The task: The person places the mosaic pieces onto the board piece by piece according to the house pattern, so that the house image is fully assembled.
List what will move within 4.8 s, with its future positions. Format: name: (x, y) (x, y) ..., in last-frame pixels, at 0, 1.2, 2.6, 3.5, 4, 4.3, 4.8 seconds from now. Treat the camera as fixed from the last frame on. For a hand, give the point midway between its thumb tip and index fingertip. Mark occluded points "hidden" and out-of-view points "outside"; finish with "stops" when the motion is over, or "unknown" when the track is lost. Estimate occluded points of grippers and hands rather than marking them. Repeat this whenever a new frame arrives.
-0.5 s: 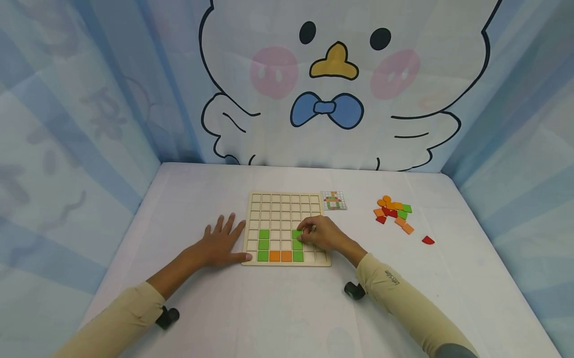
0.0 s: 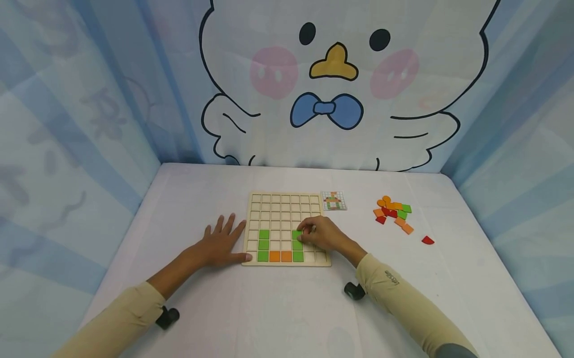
right hand: (299, 234) (315, 231) (371, 228) (392, 226) (403, 228) (412, 234) (425, 241)

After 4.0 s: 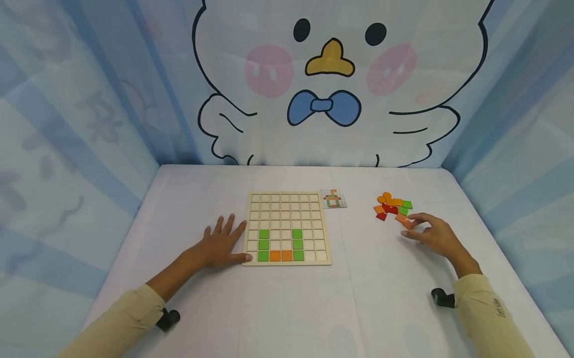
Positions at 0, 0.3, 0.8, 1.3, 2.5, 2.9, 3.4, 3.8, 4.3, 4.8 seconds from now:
red quarter-circle tile: (429, 236) (429, 236) (429, 236) (429, 236) (432, 236) (435, 238) (425, 234) (398, 228) (358, 229) (319, 221)
right hand: (404, 225) (413, 230) (427, 237) (425, 236) (430, 238) (433, 240) (418, 236) (392, 230) (356, 230) (319, 223)

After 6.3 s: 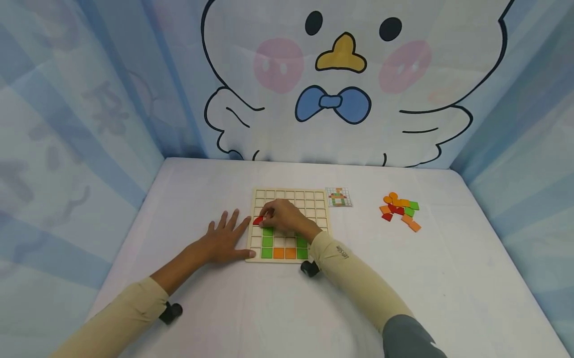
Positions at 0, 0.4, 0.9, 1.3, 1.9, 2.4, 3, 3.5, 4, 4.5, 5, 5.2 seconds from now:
right hand: (262, 220) (262, 220) (270, 216) (311, 207) (368, 205) (404, 202) stops

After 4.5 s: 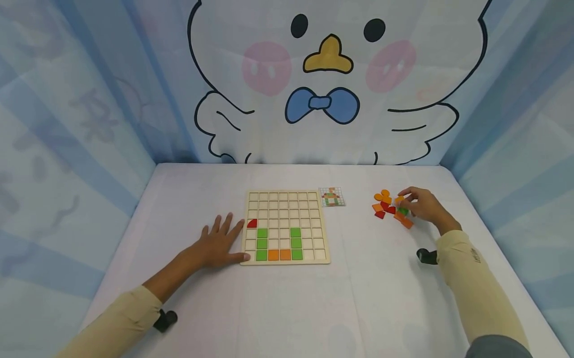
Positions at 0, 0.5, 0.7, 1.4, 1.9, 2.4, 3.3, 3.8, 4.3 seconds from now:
yellow-orange square tile: (400, 200) (402, 198) (400, 197) (371, 196) (339, 201) (313, 212) (286, 217) (273, 218) (262, 223)
right hand: (398, 200) (399, 198) (398, 198) (370, 197) (339, 203) (314, 213) (288, 218) (274, 219) (265, 223)

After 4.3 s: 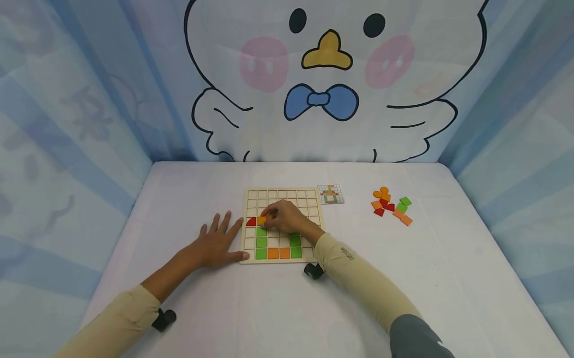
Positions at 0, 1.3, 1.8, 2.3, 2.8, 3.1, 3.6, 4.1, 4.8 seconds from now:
orange square tile: (406, 220) (406, 220) (406, 220) (406, 220) (406, 220) (407, 220) (406, 220) (403, 220) (367, 212)
right hand: (264, 221) (296, 208) (346, 207) (395, 210) (407, 220) (407, 220) (405, 221) (399, 218) (364, 211)

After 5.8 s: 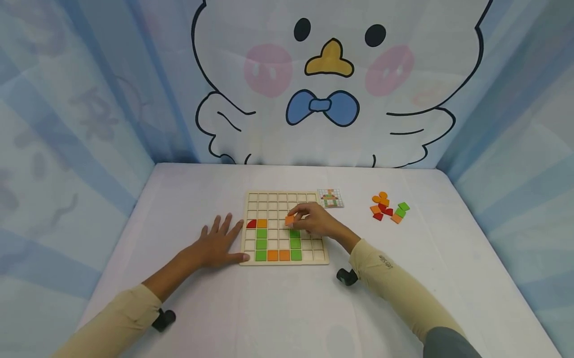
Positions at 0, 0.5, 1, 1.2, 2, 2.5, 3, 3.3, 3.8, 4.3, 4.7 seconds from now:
orange square tile: (290, 220) (275, 222) stops
orange square tile: (396, 219) (396, 219) (396, 219) (396, 219) (396, 219) (396, 219) (396, 219) (396, 219) (396, 218) (394, 220) (381, 216)
right hand: (290, 221) (275, 223) (275, 224) (275, 224) (313, 212) (370, 217) (395, 218) (395, 218) (396, 219) (393, 219) (378, 217)

